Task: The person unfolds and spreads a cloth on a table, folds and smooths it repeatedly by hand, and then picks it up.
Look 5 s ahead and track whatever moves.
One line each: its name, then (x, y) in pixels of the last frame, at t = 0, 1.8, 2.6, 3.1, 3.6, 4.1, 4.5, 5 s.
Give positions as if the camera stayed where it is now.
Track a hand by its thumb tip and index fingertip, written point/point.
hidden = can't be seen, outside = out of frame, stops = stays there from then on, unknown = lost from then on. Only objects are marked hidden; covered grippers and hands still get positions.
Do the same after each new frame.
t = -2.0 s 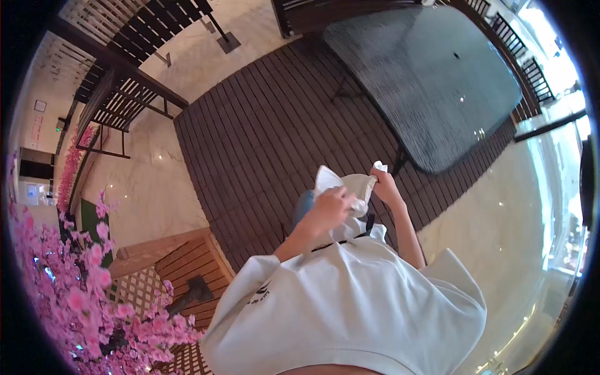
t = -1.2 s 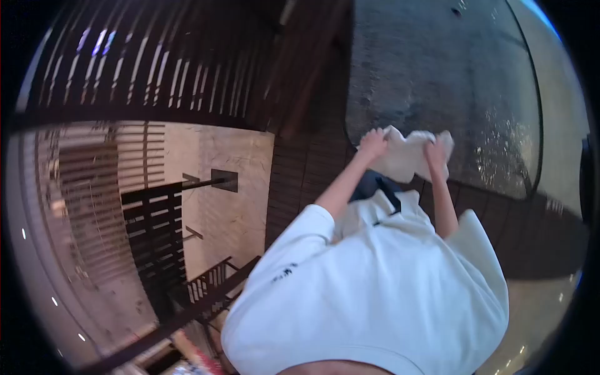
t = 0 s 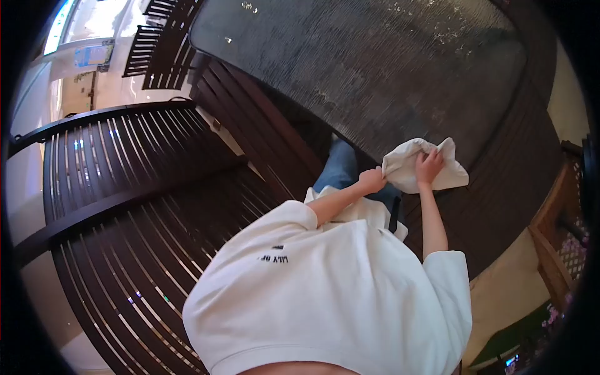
white cloth: (417, 165) (363, 136) (384, 174) (364, 153) (321, 102) (354, 109) (418, 180) (379, 144)
left hand: (383, 177)/(377, 174) (361, 118)/(364, 109) (375, 156)/(382, 148) (345, 129)/(350, 124) (281, 91)/(283, 88) (335, 108)/(335, 93) (404, 182)/(412, 173) (362, 111)/(363, 106)
right hand: (423, 153)/(431, 150) (388, 151)/(393, 158) (395, 181)/(403, 184) (362, 140)/(387, 164) (298, 83)/(329, 86) (356, 119)/(362, 105) (412, 187)/(426, 187) (394, 171)/(402, 165)

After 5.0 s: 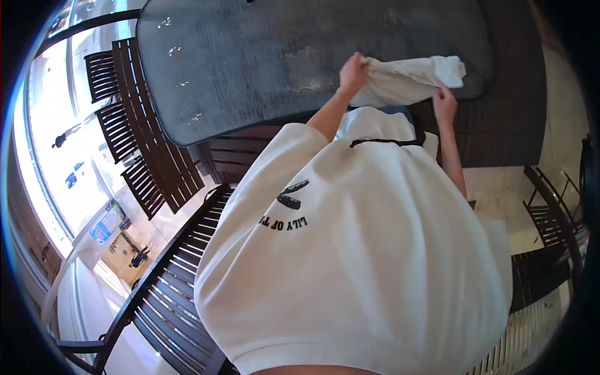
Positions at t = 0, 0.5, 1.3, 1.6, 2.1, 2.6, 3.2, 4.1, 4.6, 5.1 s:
white cloth: (405, 79) (279, 100) (324, 94) (417, 83) (447, 101) (342, 87) (271, 89) (406, 58) (359, 65) (246, 116)
left hand: (367, 64)/(363, 60) (245, 98)/(241, 103) (302, 93)/(286, 94) (393, 87)/(383, 76) (405, 91)/(400, 86) (291, 79)/(286, 76) (253, 107)/(242, 111) (396, 65)/(380, 51) (321, 71)/(313, 61) (224, 135)/(220, 138)
right hand: (435, 90)/(436, 79) (307, 97)/(299, 86) (342, 79)/(336, 77) (443, 80)/(443, 70) (473, 93)/(479, 93) (376, 76)/(383, 68) (292, 81)/(285, 63) (416, 67)/(423, 52) (385, 68)/(403, 52) (280, 112)/(261, 98)

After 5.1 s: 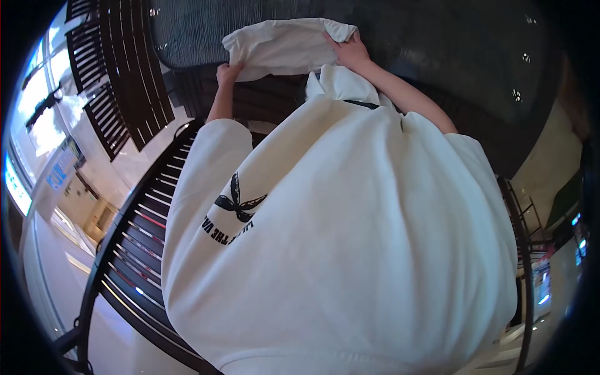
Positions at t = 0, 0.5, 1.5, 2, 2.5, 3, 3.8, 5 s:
white cloth: (287, 47) (296, 49) (440, 43) (465, 72) (339, 22) (342, 39) (480, 90) (341, 37)
left hand: (245, 63)/(235, 66) (272, 64)/(257, 61) (431, 31)/(422, 24) (451, 55)/(442, 46) (308, 21)/(289, 18) (303, 27)/(289, 31) (456, 80)/(456, 74) (297, 64)/(286, 59)
right hand: (340, 57)/(325, 34) (340, 45)/(324, 35) (465, 65)/(462, 51) (487, 78)/(490, 73) (371, 35)/(370, 25) (364, 33)/(358, 26) (485, 114)/(492, 99) (388, 44)/(383, 41)

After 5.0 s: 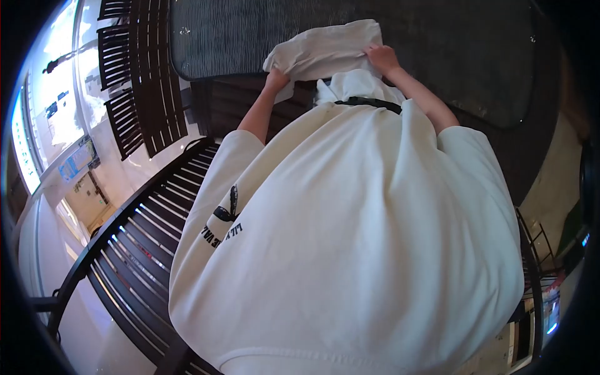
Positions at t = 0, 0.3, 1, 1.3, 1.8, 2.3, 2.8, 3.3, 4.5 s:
white cloth: (325, 52) (376, 54) (433, 77) (383, 55) (341, 50) (383, 51) (457, 73) (414, 60) (414, 56)
left hand: (287, 78)/(279, 74) (338, 66)/(327, 66) (404, 53)/(391, 54) (342, 30)/(335, 22) (296, 44)/(285, 43) (361, 51)/(349, 49) (451, 68)/(440, 62) (386, 47)/(376, 41) (380, 59)/(368, 58)
right hand: (367, 54)/(364, 52) (418, 66)/(416, 66) (451, 89)/(461, 83) (395, 70)/(404, 55) (334, 63)/(322, 50) (383, 74)/(370, 54) (445, 90)/(452, 73) (418, 73)/(415, 55) (434, 69)/(420, 62)

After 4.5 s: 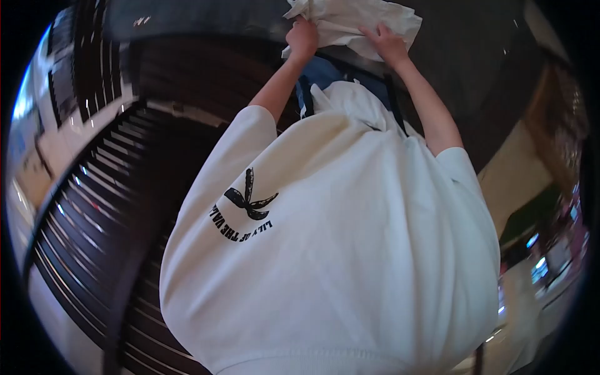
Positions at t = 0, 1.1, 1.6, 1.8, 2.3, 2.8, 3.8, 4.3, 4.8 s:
white cloth: (352, 22) (351, 32) (244, 29) (252, 27) (339, 36) (393, 55) (289, 21) (318, 21) (377, 28)
left hand: (310, 21)/(299, 19) (305, 4)/(296, 3) (206, 31)/(204, 33) (219, 31)/(212, 30) (316, 28)/(298, 23) (364, 47)/(360, 44) (248, 1)/outside (279, 7)/(258, 1) (385, 52)/(384, 48)
right hand: (374, 39)/(358, 29) (355, 54)/(362, 33) (269, 31)/(265, 13) (280, 17)/(269, 10) (364, 38)/(363, 32) (416, 71)/(418, 62) (315, 21)/(319, 17) (353, 54)/(356, 44) (388, 51)/(396, 51)

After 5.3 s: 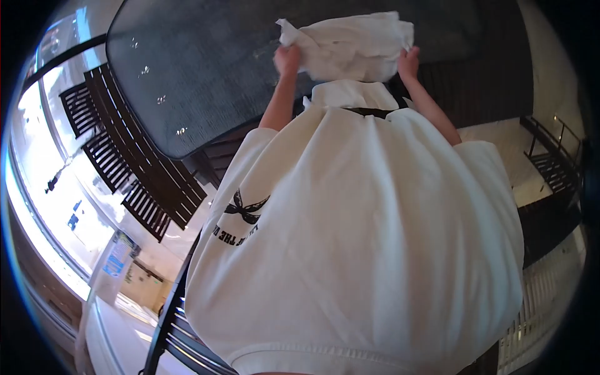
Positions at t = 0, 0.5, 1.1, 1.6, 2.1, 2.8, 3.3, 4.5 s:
white cloth: (347, 47) (258, 81) (283, 62) (360, 32) hidden hidden hidden (339, 49)
left hand: (295, 46)/(289, 49) (230, 109)/(226, 112) (240, 43)/(231, 40) (347, 6)/outside unknown
right hand: (397, 46)/(405, 45) (273, 71)/(272, 57) (328, 66)/(316, 48) (475, 37)/(472, 37) unknown

